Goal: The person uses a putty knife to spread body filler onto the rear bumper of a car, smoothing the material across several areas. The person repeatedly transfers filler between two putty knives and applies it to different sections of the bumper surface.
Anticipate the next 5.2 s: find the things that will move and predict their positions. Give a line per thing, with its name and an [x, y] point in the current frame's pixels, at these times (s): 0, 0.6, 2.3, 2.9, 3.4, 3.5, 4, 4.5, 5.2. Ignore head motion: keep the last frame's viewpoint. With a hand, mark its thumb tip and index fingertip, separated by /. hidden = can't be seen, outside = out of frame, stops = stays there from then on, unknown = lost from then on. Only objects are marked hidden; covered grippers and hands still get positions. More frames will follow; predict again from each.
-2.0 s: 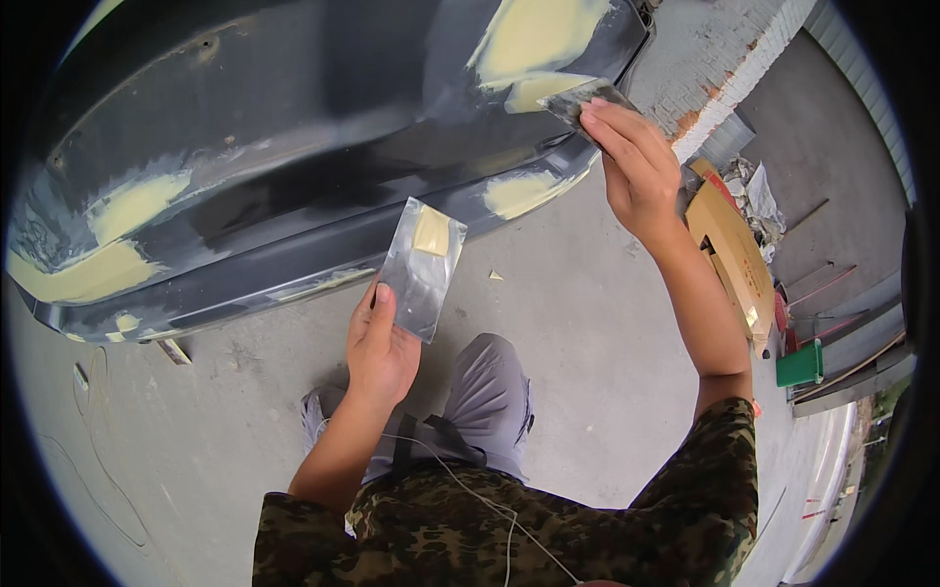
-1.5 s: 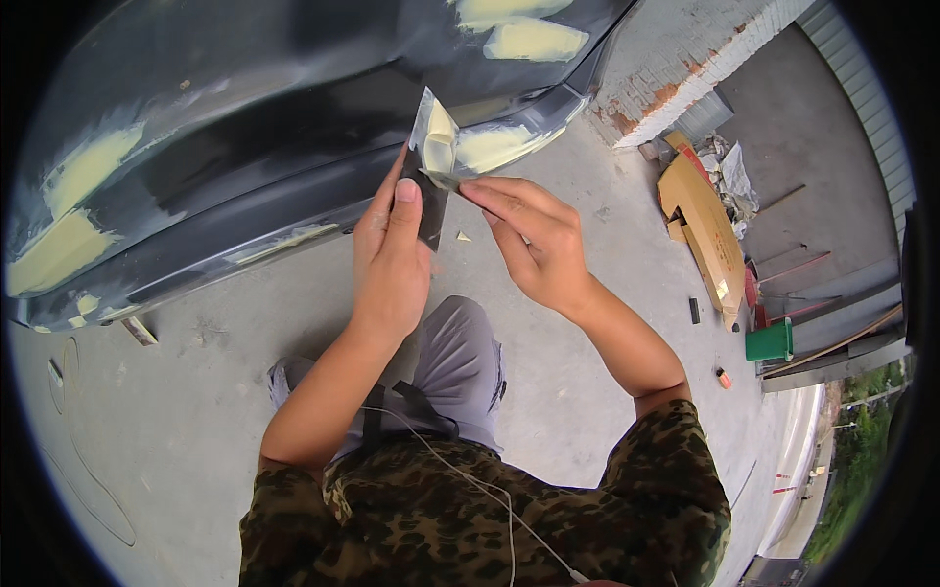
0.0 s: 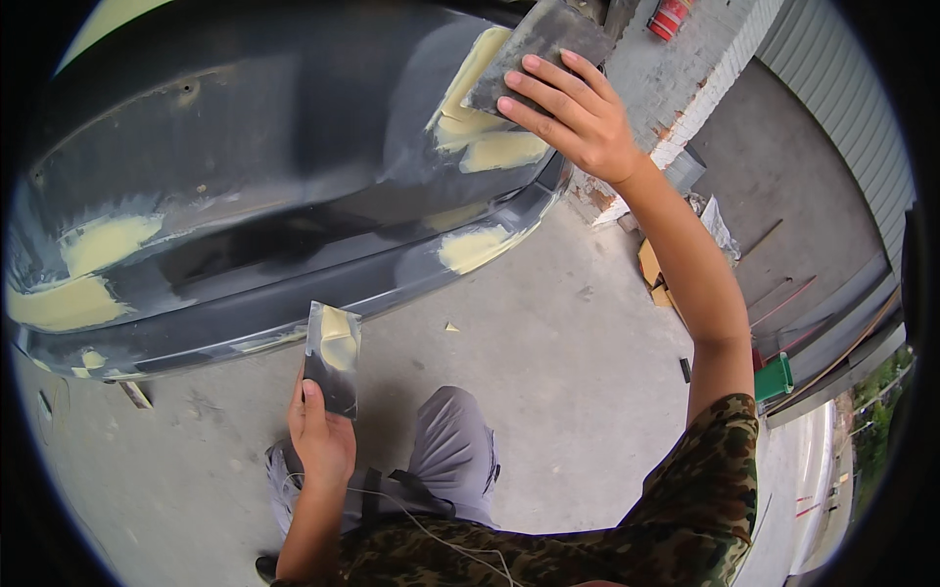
wide metal putty spreader: [540, 53] [575, 65] [558, 56] [526, 76] [519, 78] [527, 87] [630, 109] [596, 228] [502, 269]
narrow metal putty spreader with filler: hidden [339, 367] [359, 362] [346, 362] [363, 369] [361, 368] [402, 336] [477, 302] [454, 283]
right hand: [539, 112]/[506, 96] [573, 119]/[541, 98] [556, 109]/[530, 90] [526, 123]/[504, 110] [518, 136]/[501, 124] [531, 140]/[514, 126] [624, 148]/[613, 128] [622, 253]/[602, 210] [525, 312]/[512, 284]

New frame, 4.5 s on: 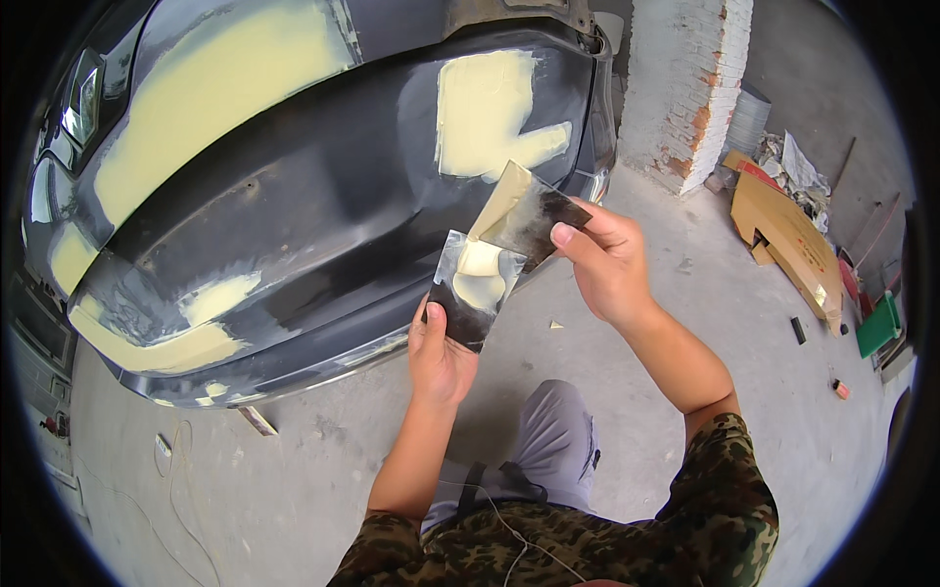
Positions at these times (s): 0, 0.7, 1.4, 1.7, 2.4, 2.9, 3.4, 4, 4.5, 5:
wide metal putty spreader: [529, 214] [487, 261] [524, 68] [550, 89] [546, 52] [527, 140] [512, 214] [474, 254] [490, 187] [467, 105]
narrow metal putty spreader with filler: [473, 289] [465, 278] [429, 307] [435, 318] [437, 320] [438, 322] [456, 303] [438, 284] [402, 291] [391, 319]
left hand: [428, 303]/[452, 273] [443, 291]/[447, 264] [402, 329]/[411, 298] [409, 337]/[416, 308] unknown
right hand: [555, 228]/[534, 198] [518, 291]/[492, 271] [536, 104]/[516, 75] [557, 118]/[543, 94] [560, 86]/[546, 61] [532, 172]/[519, 149] [546, 225]/[527, 198] [513, 281]/[489, 258] [505, 227]/[478, 217] [486, 149]/[452, 149]

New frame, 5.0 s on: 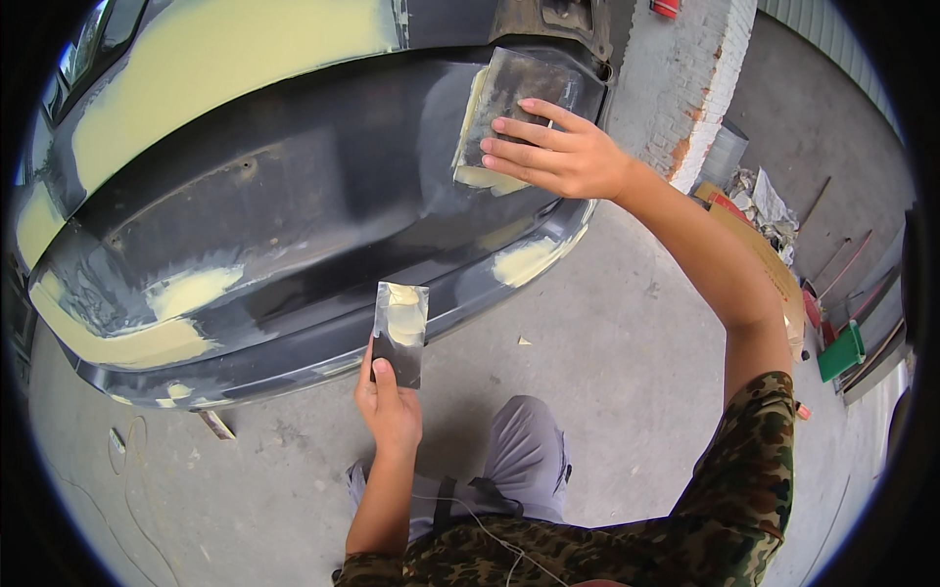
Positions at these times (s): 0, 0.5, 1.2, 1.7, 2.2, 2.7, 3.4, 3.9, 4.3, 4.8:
wide metal putty spreader: [514, 112] [511, 99] [517, 86] [509, 101] [515, 117] [535, 116] [582, 212] [532, 312] [563, 287] [569, 309]
narrow metal putty spreader with filler: [399, 333] [400, 338] [399, 345] [403, 349] [408, 345] [436, 327] [483, 297] [477, 313] [480, 340] [497, 354]
right hand: [524, 160]/[493, 155] [524, 150]/[491, 143] [531, 138]/[495, 131] [525, 149]/[490, 144] [522, 170]/[495, 163] [546, 164]/[521, 156] [613, 230]/[604, 190] [555, 315]/[532, 300] [589, 290]/[576, 278] [592, 325]/[576, 308]

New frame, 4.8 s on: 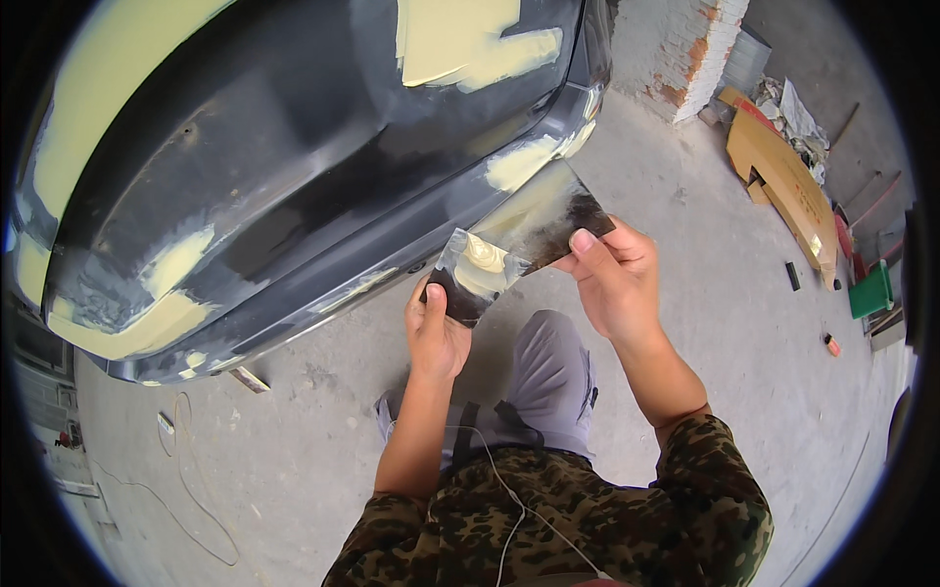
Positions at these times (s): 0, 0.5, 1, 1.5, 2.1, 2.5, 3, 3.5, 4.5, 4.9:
wide metal putty spreader: [543, 217] [588, 277] [561, 345] [510, 407] [357, 415] [287, 471] [232, 495] [182, 539] [220, 496] [247, 465]
narrow metal putty spreader with filler: [473, 276] [464, 297] [444, 366] [367, 433] [263, 470] [207, 522] [198, 540] [220, 539] [222, 516] [249, 516]
left hand: [429, 283]/[455, 260] [424, 307]/[447, 284] [410, 375]/[430, 359] [354, 446]/[361, 423] [265, 478]/[268, 474] [220, 519]/[222, 518] [210, 538]/[213, 534] [224, 524]/[227, 518] [232, 523]/[232, 519] [258, 520]/[261, 516]
right hand: [575, 237]/[554, 216] [604, 276]/[597, 274] [593, 320]/[580, 320] [541, 372]/[533, 374] [384, 394]/[382, 394] [294, 462]/[294, 456] [233, 486]/[231, 481] [194, 523]/[194, 522] [223, 489]/[223, 485] [243, 461]/[247, 458]

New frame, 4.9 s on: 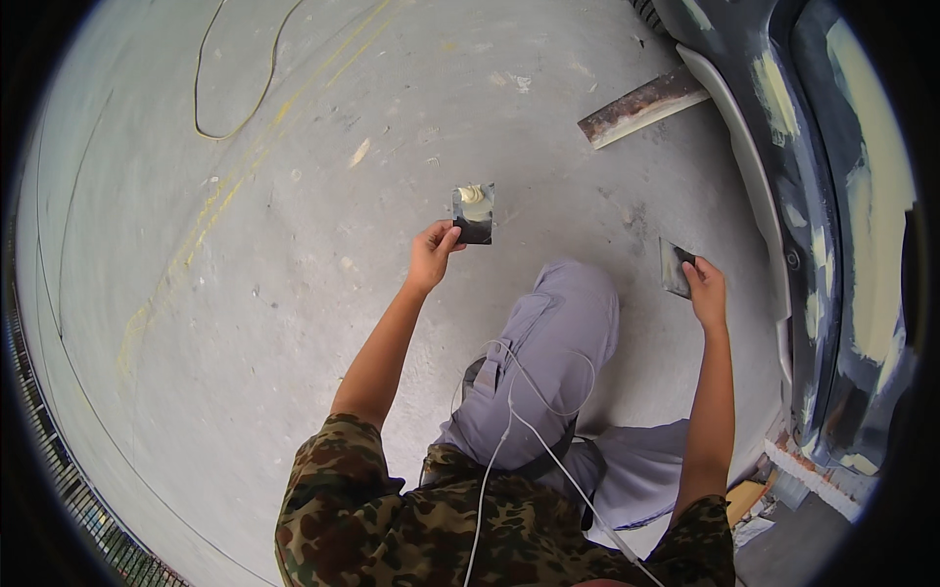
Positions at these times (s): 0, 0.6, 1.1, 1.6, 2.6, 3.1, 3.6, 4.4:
wide metal putty spreader: [677, 269] [611, 221] [601, 221] [588, 220] [415, 158] [397, 158] stops
narrow metal putty spreader with filler: [473, 213] [435, 175] [402, 144] [394, 139] [392, 131] stops
long rusty metal spreader blade: [643, 107] [643, 107] [643, 107] [643, 107] [643, 107] [637, 101] [606, 140] [784, 439]
left hand: [458, 227]/[463, 224] [434, 176]/[435, 176] [404, 147]/[404, 148] [394, 144]/[386, 148] [417, 155]/[410, 164] [407, 261]/[412, 277] [586, 176]/[575, 132] [780, 458]/[792, 454]
right hand: [686, 264]/[683, 264] [625, 206]/[627, 218] [616, 205]/[611, 208] [604, 205]/[599, 205] [606, 201]/[603, 204] [661, 97]/[665, 104] [655, 151]/[647, 162] [791, 475]/[797, 471]

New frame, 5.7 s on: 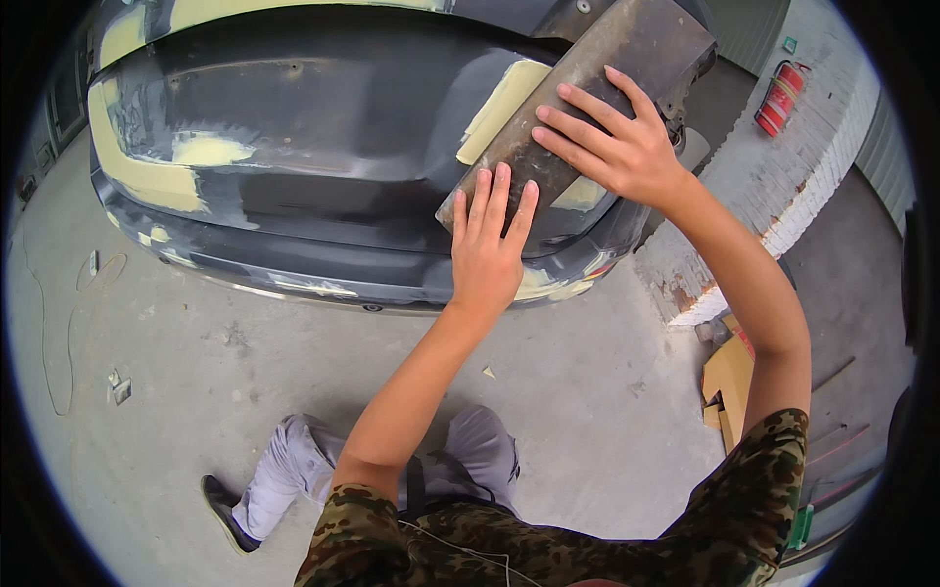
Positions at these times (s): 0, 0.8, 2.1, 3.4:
long rusty metal spreader blade: [573, 112] [541, 79] [617, 115] [564, 67]
left hand: [506, 226]/[532, 185] [500, 179]/[517, 144] [574, 202]/[593, 174] [517, 171]/[528, 133]
right hand: [574, 142]/[548, 130] [547, 106]/[526, 93] [624, 146]/[607, 131] [562, 97]/[542, 82]

